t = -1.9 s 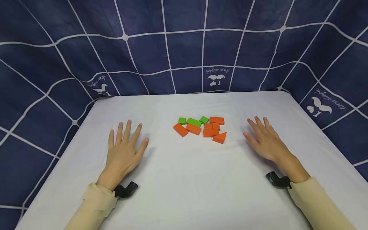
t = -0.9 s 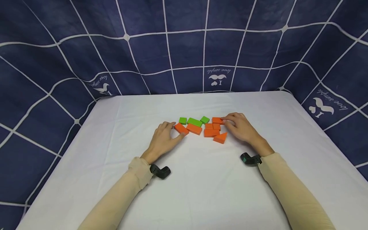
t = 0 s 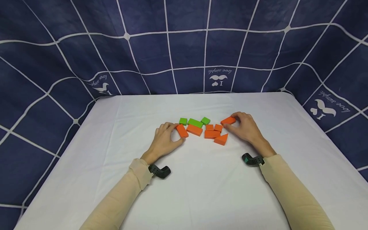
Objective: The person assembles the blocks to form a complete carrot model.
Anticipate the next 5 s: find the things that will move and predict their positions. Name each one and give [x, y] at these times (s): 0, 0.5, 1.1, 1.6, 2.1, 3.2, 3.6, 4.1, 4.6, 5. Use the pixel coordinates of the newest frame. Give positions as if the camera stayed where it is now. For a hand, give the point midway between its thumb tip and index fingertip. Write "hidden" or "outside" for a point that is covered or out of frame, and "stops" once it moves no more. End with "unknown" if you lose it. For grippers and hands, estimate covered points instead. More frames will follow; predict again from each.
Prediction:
orange rectangular block: [182, 131] [182, 133] [186, 141] [190, 151] stops
orange rectangular block: [228, 121] [229, 121] [222, 125] [203, 149] [197, 153] stops
orange triangular block: [222, 139] [222, 139] [222, 139] [223, 139] [224, 138] [235, 135] [240, 133] stops
left hand: [179, 132] [178, 135] [182, 144] [187, 153] stops
right hand: [228, 121] [232, 122] [223, 127] [203, 150] [196, 155] [208, 146] [212, 138] [210, 135] [213, 136] [211, 140]

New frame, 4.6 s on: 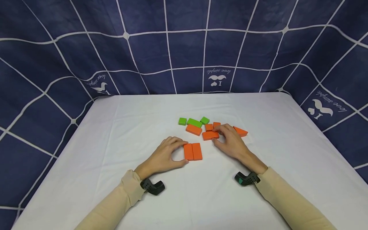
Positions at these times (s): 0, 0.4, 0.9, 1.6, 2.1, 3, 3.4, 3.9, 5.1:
orange rectangular block: [210, 135] [212, 138] [213, 139] [213, 138] [209, 146] [206, 150] stops
right hand: [213, 136] [210, 140] [208, 140] [212, 139] [208, 147] [204, 152] [203, 152] [207, 138] [209, 129]

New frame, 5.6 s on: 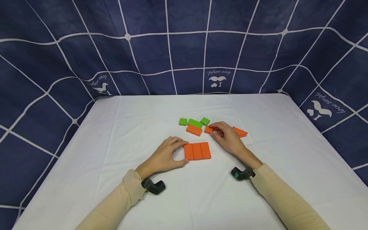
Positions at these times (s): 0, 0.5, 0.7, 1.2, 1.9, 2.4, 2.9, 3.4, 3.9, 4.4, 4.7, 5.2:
small orange square block: [209, 130] [209, 131] [208, 132] [200, 141] [197, 158] [196, 164] stops
right hand: [209, 131] [211, 131] [210, 133] [201, 143] [198, 161] [197, 168] [197, 169] [197, 169] [198, 154] [207, 136] [210, 129] [216, 127]

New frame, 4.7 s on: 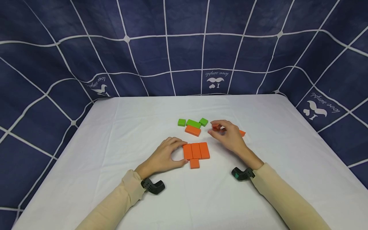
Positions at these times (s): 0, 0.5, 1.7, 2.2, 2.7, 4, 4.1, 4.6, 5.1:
small orange square block: [216, 127] [216, 127] [214, 128] [212, 128] [210, 135] [204, 163] stops
right hand: [209, 129] [214, 127] [215, 128] [213, 128] [211, 137] [205, 165] [205, 165] [204, 168] [204, 168]

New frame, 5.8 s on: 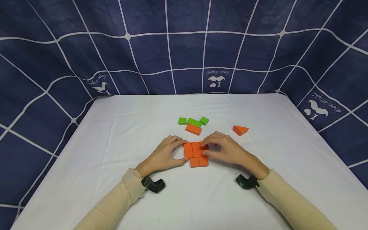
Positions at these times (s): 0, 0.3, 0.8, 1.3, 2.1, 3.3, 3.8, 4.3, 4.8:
light orange rectangular block: [194, 129] [194, 129] [194, 129] [193, 130] [196, 130] [200, 157] [200, 170] stops
right hand: [201, 153] [201, 142] [199, 131] [197, 132] [201, 132] [206, 159] [205, 171] [206, 173] [205, 175]

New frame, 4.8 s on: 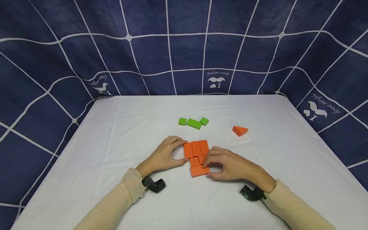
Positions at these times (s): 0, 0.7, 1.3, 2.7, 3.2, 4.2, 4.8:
right hand: [204, 175] [204, 174] [203, 173] [203, 167] [204, 164] [200, 129] [216, 123]

